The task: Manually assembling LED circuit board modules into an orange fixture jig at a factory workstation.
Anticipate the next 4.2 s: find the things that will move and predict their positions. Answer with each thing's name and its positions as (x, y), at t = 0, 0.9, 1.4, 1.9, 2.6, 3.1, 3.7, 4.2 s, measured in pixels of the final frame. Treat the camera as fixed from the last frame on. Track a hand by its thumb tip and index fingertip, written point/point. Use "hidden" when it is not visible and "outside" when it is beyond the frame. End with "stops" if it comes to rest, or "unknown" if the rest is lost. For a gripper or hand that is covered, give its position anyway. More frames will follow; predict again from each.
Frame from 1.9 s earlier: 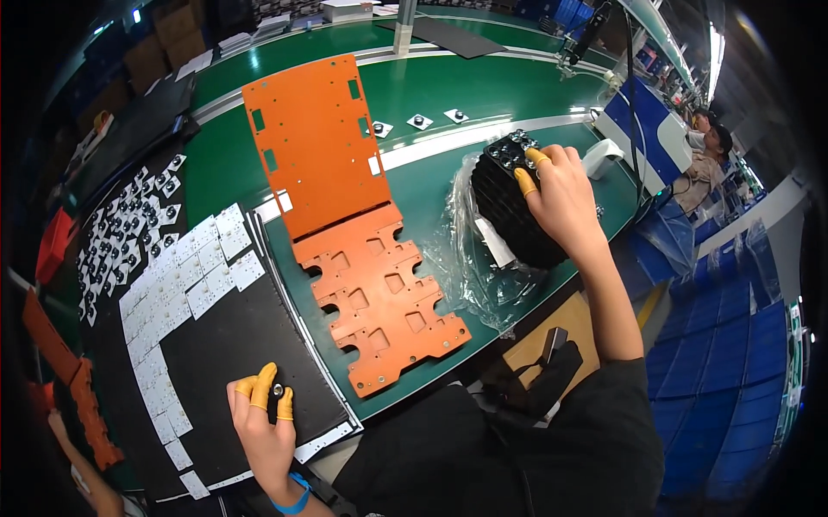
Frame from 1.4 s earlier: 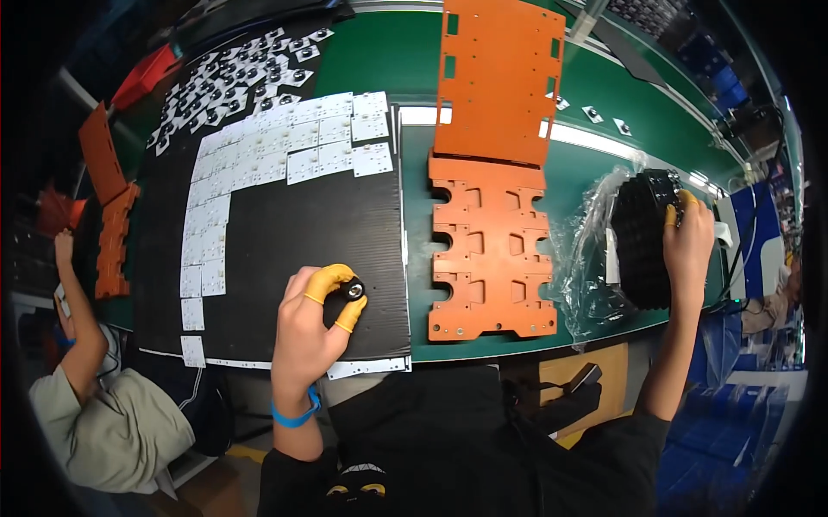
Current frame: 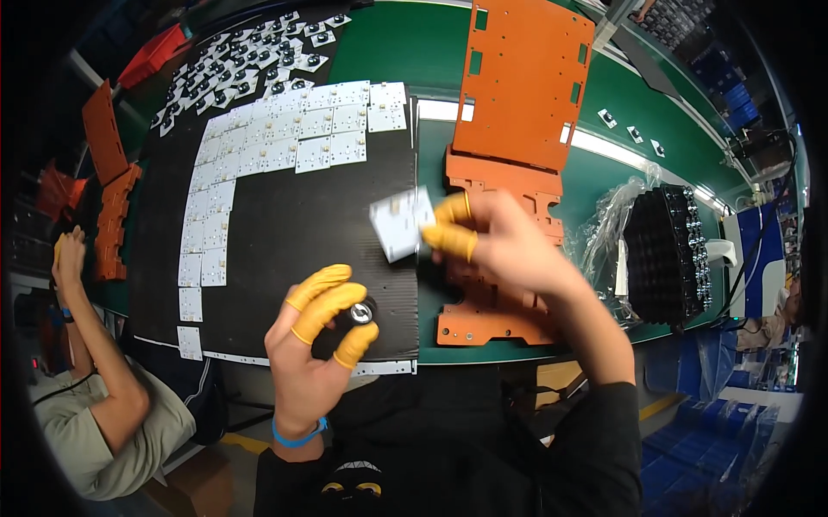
white LED circuit board: (402, 222) (398, 285) (493, 157) (497, 166) (507, 172) (505, 176) (504, 181) (480, 171)
black round lens: (361, 311) (492, 313) (525, 153) (512, 177) (511, 184) (510, 189) (507, 189) (495, 176)
left hand: (379, 327)/(355, 291) (394, 328)/(423, 301) (487, 169)/(497, 152) (488, 187)/(500, 161) (487, 201)/(501, 166) (487, 203)/(503, 168) (484, 203)/(499, 167) (489, 183)/(492, 167)
right hand: (423, 233)/(427, 244) (495, 326)/(481, 296) (528, 165)/(522, 134) (510, 194)/(515, 162) (508, 200)/(522, 180) (505, 206)/(519, 185) (504, 206)/(517, 186) (500, 209)/(507, 172)

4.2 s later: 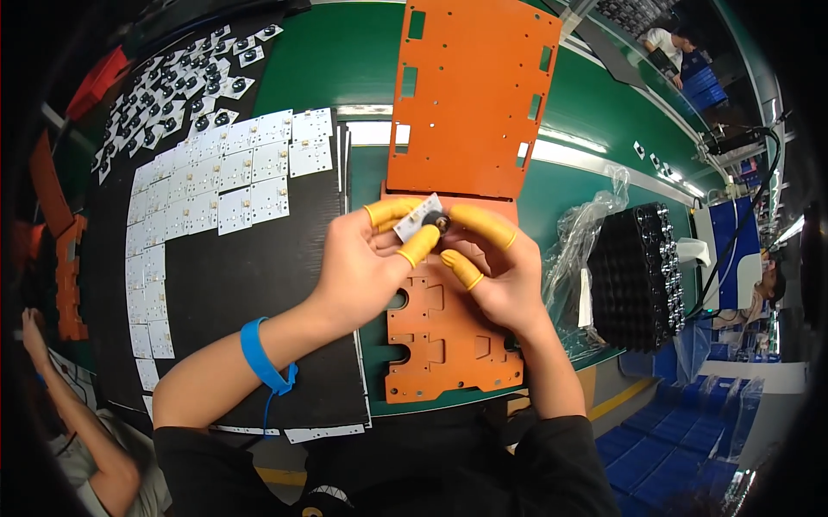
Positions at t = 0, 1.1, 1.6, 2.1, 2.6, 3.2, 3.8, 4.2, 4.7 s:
orange hinged fixture jig: (453, 196) (453, 196) (453, 196) (453, 196) (453, 197) (467, 153) stops
white LED circuit board: (419, 220) (401, 246) (400, 241) (405, 241) (430, 188) stops
white LED circuit board: (309, 156) (309, 156) (309, 156) (309, 156) (310, 153) (335, 183) (444, 255) (443, 216) (433, 201)
left hand: (430, 235)/(434, 210) (369, 255)/(364, 253) (366, 241)/(357, 255) (370, 257)/(364, 255) (324, 202)/(330, 205) (362, 214)/(360, 219) (419, 270)/(446, 250) (432, 249)/(437, 224) (411, 222)/(421, 182)
right hand: (445, 259)/(452, 216) (421, 278)/(419, 251) (421, 274)/(417, 244) (426, 270)/(424, 245) (445, 382)/(422, 318) (468, 352)/(472, 266) (657, 253)/(662, 236) (642, 236)/(644, 224) (448, 245)/(452, 212)

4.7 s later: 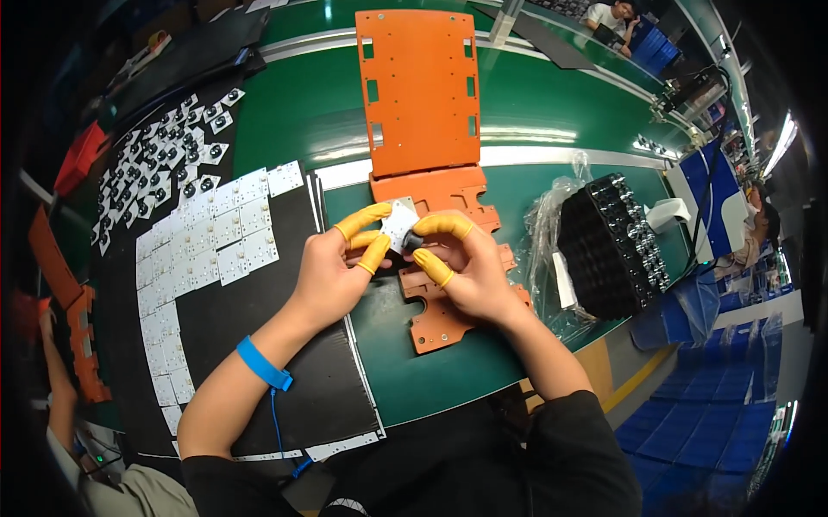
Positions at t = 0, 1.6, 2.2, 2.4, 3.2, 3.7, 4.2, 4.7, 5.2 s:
white LED circuit board: (399, 222) (412, 237) (403, 242) (402, 249) (407, 252) stops
white LED circuit board: (285, 178) (285, 178) (285, 178) (285, 178) (285, 178) (309, 182) (367, 225) (372, 205) (395, 227)
left hand: (384, 244)/(386, 208) (400, 260)/(401, 224) (386, 252)/(384, 240) (377, 263)/(395, 262) (380, 271)/(375, 273) (318, 225)/(321, 212) (366, 242)/(374, 221) (361, 228)/(357, 209) (379, 229)/(382, 214)
right hand: (419, 258)/(416, 228) (433, 242)/(442, 196) (427, 257)/(424, 229) (420, 280)/(415, 261) (419, 280)/(419, 266) (416, 276)/(417, 263) (579, 214)/(589, 200) (629, 230)/(639, 219) (440, 237)/(432, 215)

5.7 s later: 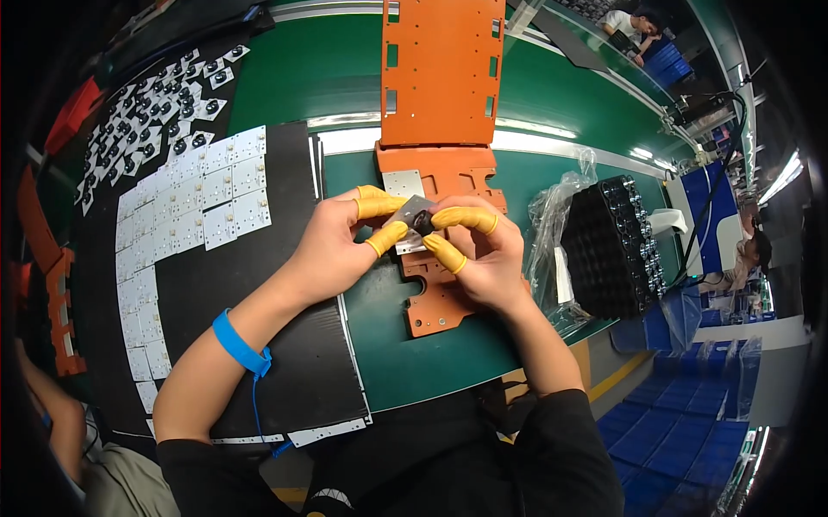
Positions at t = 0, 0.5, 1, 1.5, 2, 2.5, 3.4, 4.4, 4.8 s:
white LED circuit board: (410, 216) (410, 229) (411, 231) (438, 251) (420, 284) stops
white LED circuit board: (251, 212) (251, 212) (251, 212) (251, 212) (251, 212) (251, 212) (251, 208) (363, 220) (417, 228)
black round lens: (423, 222) (416, 238) (415, 240) hidden hidden hidden hidden hidden hidden
left hand: (397, 235)/(410, 209) (413, 263)/(421, 226) (410, 260)/(419, 227) (414, 255)/(421, 273) (393, 295)/(395, 310) (389, 308)/(407, 297) (310, 230)/(290, 243) (359, 248)/(355, 249) (378, 252)/(387, 238)
right hand: (432, 240)/(436, 222) (426, 249)/(432, 229) (424, 255)/(432, 209) (438, 272)/(445, 250) (445, 303)/(434, 287) (446, 302)/(432, 290) (436, 295)/(431, 283) stops

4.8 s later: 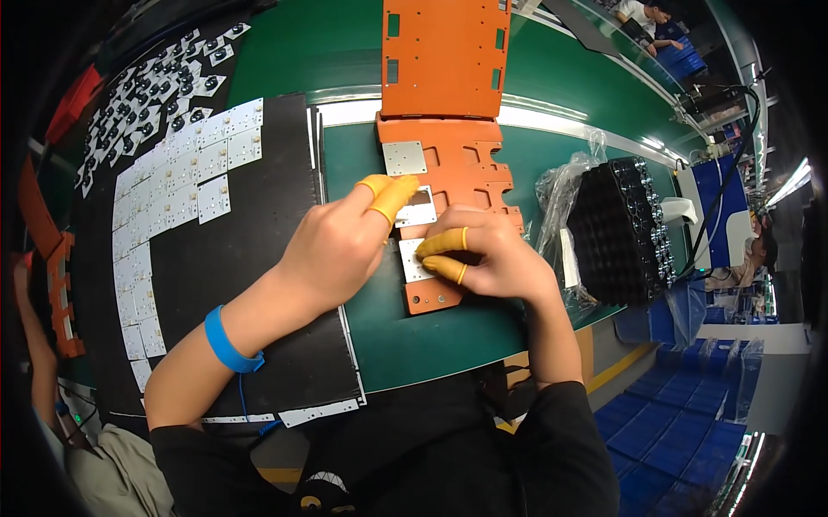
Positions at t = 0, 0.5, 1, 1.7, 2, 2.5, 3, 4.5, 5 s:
white LED circuit board: (418, 260) (418, 260) (418, 260) (430, 247) (435, 260) (437, 231) (435, 228) (427, 237) (419, 264)
white LED circuit board: (417, 198) (407, 190) (391, 212) (388, 231) (387, 239) (385, 253) (386, 253) hidden hidden
left hand: (376, 224)/(386, 210) (376, 193)/(391, 169) (366, 194)/(387, 182) (386, 269)/(385, 266) (393, 267)/(391, 267) (419, 263)/(422, 229) (429, 261)/(425, 228) (404, 262)/(408, 234) (375, 284)/(370, 282)
right hand: (437, 267)/(429, 256) (433, 279)/(429, 265) (437, 278)/(429, 264) (438, 279)/(432, 263) (447, 260)/(437, 250) (454, 242)/(447, 207) (448, 253)/(441, 206) (436, 257)/(432, 228) (436, 284)/(430, 265)

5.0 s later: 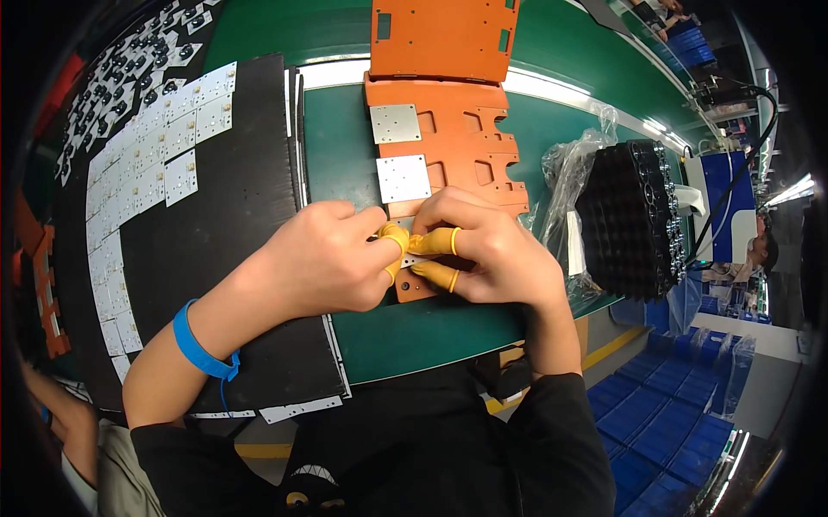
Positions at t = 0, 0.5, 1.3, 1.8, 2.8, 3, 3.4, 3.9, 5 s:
white LED circuit board: hidden hidden hidden hidden (367, 157) (365, 154) (378, 143) (392, 149) (389, 188)
left hand: (360, 268)/(354, 267) (368, 263)/(351, 273) (359, 247)/(361, 243) (396, 182)/(393, 155) (369, 151)/(375, 125) (372, 162)/(374, 128) (385, 166)/(388, 131) (383, 183)/(403, 144) (392, 211)/(404, 166)
right hand: (429, 268)/(423, 248) (434, 266)/(426, 249) (431, 260)/(419, 247) (435, 229)/(434, 217) (659, 239)/(674, 223) (658, 233)/(668, 220) (653, 207)/(668, 191) (403, 190)/(413, 156) (418, 192)/(419, 171)

